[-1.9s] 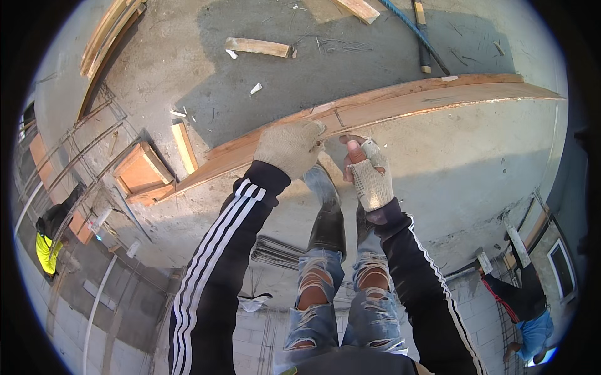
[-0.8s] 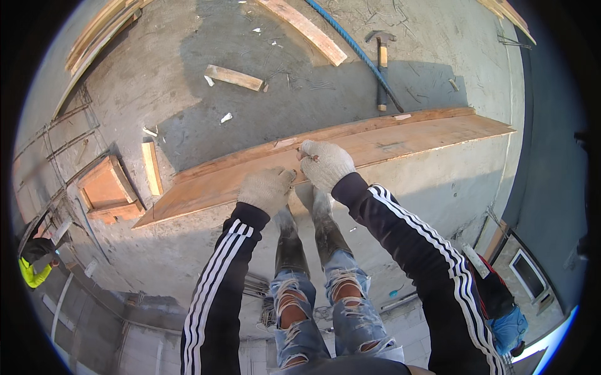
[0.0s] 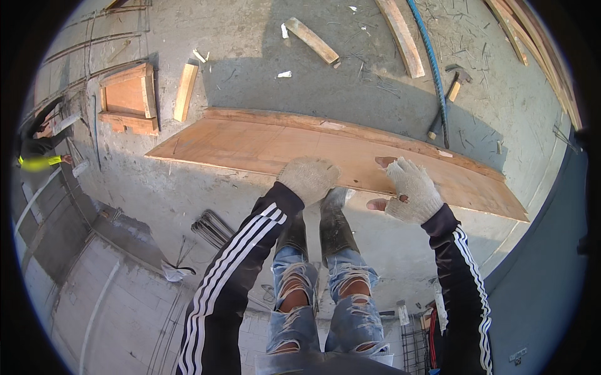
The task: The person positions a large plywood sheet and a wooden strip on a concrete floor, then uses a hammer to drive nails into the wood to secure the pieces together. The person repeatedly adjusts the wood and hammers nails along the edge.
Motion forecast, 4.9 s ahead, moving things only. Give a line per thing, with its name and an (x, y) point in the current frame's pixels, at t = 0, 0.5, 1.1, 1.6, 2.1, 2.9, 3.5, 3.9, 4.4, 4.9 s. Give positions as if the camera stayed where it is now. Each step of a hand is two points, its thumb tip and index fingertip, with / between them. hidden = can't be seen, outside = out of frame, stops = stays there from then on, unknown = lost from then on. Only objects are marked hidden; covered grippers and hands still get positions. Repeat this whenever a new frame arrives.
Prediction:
plywood panel with wooden edge strip: (329, 155) (309, 132) (303, 118) (288, 121) (298, 133) (311, 144) (327, 148) (339, 163) (340, 160) (346, 165)
metal nail: hidden hidden (189, 125) (192, 127) (196, 130) (187, 127) (189, 103) (364, 9) hidden hidden
left hand: (326, 183)/(329, 174) (194, 165)/(178, 154) (187, 140)/(189, 137) (189, 144)/(196, 142) (191, 163)/(197, 160) (172, 142)/(167, 137) (183, 114)/(182, 113) (339, 17)/outside (212, 178)/(218, 155) (216, 172)/(222, 160)
right hand: (375, 204)/(384, 166) (400, 178)/(394, 161) (309, 147)/(314, 128) (216, 135)/(225, 129) (230, 159)/(229, 146) (224, 166)/(222, 155) (216, 154)/(216, 145) (222, 171)/(225, 164) (236, 163)/(240, 154) (386, 223)/(397, 197)

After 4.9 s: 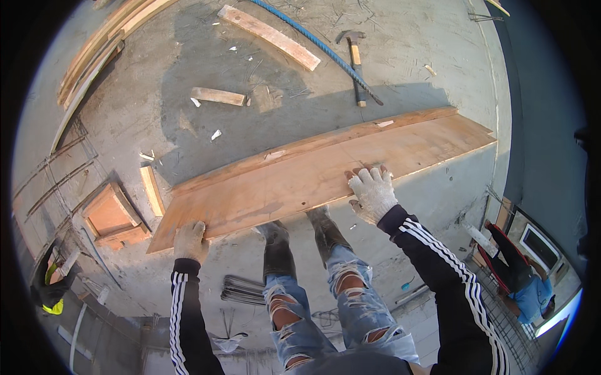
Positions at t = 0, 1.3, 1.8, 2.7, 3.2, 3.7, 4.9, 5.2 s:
plywood panel with wooden edge strip: (305, 175) (284, 109) stops
left hand: (203, 240)/(202, 229) (225, 245)/(213, 224) (305, 322)/(297, 315) (280, 343)/(278, 333) (254, 337)/(250, 327) (267, 345)/(264, 336) (321, 340)/(312, 325) (329, 324)/(321, 315)
right hand: (356, 202)/(349, 176) (368, 171)/(363, 161) (397, 225)/(392, 219) (398, 367)/(398, 352) unknown

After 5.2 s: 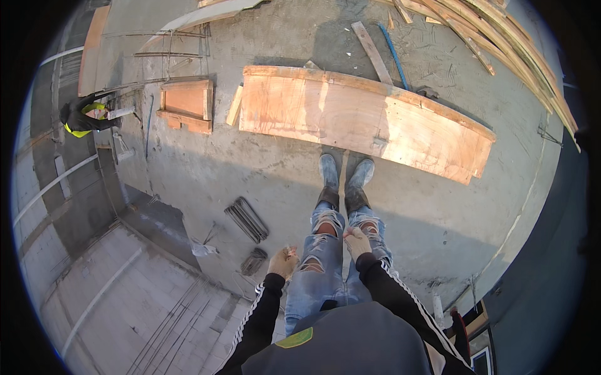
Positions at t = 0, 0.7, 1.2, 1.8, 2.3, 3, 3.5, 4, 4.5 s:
plywood panel with wooden edge strip: (362, 117) (362, 117) (362, 117) (362, 117) (362, 117) (362, 117) (362, 117) (362, 117) (347, 114)
left hand: (293, 256)/(292, 248) (310, 250)/(308, 248) (305, 259)/(302, 261) (332, 245)/(330, 236) (330, 263)/(329, 257) (327, 257)/(326, 255) (326, 248)/(328, 242) (279, 143)/(277, 135) (311, 137)/(314, 124)
right hand: (346, 234)/(344, 229) (343, 249)/(342, 247) (342, 261)/(339, 258) (389, 243)/(389, 239) (366, 264)/(362, 262) (367, 279)/(362, 275) (371, 265)/(371, 262) (406, 159)/(408, 157) (398, 90)/(399, 84)

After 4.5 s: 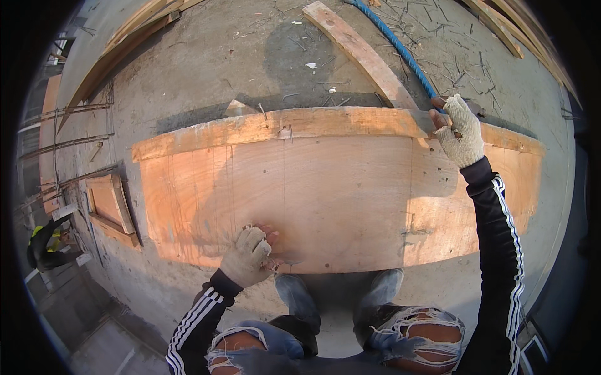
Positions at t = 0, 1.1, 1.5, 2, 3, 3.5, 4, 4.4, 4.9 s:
plywood panel with wooden edge strip: (333, 187) (349, 182) (353, 180) (344, 195) (341, 213) (330, 189) (324, 173) (329, 133) (316, 168)
claw hammer: (472, 108) (472, 108) (472, 108) (472, 108) (481, 125) (551, 116) (427, 196) (478, 158) (499, 152)
left hand: (276, 263)/(273, 239) (295, 264)/(309, 251) (291, 263)/(303, 255) (266, 257)/(277, 251) (270, 280)/(281, 274) (285, 274)/(298, 265) (287, 293)/(300, 277) (243, 264)/(255, 243) (251, 292)/(255, 285)
right hand: (437, 118)/(436, 105) (496, 130)/(498, 131) (494, 139)/(489, 129) (463, 143)/(469, 143) (476, 126)/(484, 124) (556, 67)/(552, 60) (424, 192)/(437, 172) (479, 161)/(488, 135) (492, 163)/(500, 129)

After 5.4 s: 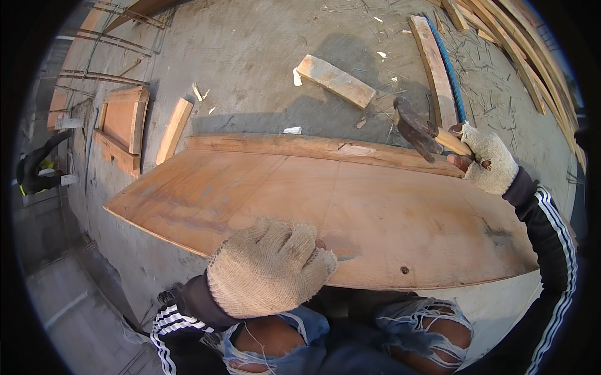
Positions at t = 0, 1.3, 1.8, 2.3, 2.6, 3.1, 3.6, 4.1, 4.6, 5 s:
plywood panel with wooden edge strip: (338, 204) (319, 216) (320, 215) (320, 212) (318, 210) (319, 206) (330, 202) (379, 209) (389, 203) (375, 201)
claw hammer: (455, 145) (291, 126) (288, 125) (283, 112) (287, 106) (333, 104) (390, 81) (550, 162) (569, 253) (553, 254)
left hand: (301, 273)/(310, 261) (316, 257)/(325, 244) (316, 269)/(318, 255) (317, 264)/(310, 255) (317, 261)/(313, 255) (326, 254)/(323, 240) (324, 256)/(321, 259) (299, 257)/(315, 249) (276, 265)/(314, 239) (298, 267)/(328, 249)
right hand: (455, 158)/(457, 144) (417, 163)/(414, 150) (409, 162)/(410, 150) (408, 149)/(412, 138) (408, 144)/(414, 131) (409, 144)/(415, 130) (413, 103)/(420, 87) (520, 159)/(531, 151) (559, 245)/(561, 245) (546, 256)/(548, 254)

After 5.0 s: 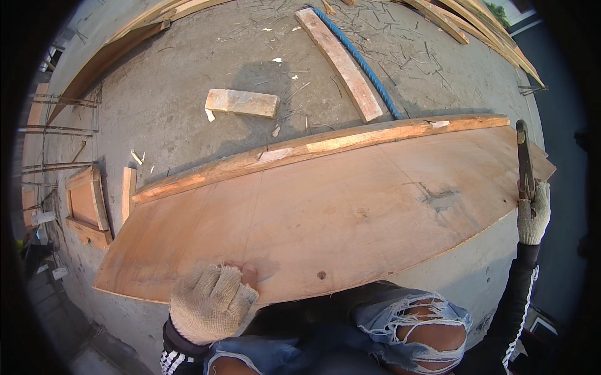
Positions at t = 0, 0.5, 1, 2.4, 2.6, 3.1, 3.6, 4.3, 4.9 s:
plywood panel with wooden edge strip: (310, 204) (295, 156) (321, 153) (324, 152) (327, 154) (327, 154) (327, 154) (337, 168) (337, 163)
claw hammer: (527, 187) (506, 202) (446, 218) (452, 173) (454, 172) (481, 138) (446, 182) (424, 158) (417, 181)
left hand: (235, 293)/(249, 271) (215, 239)/(227, 216) (234, 217)/(243, 200) (309, 219)/(318, 192) (310, 220)/(315, 197) (308, 224)/(317, 195) (309, 176)/(318, 145) (336, 114)/(330, 87) (339, 112)/(335, 86)
right hand: (527, 186)/(530, 183) (497, 201)/(498, 199) (437, 217)/(442, 221) (450, 180)/(455, 177) (452, 178)/(455, 169) (473, 139)/(481, 139) (457, 174)/(446, 164) (434, 149)/(419, 155) (444, 168)/(429, 169)

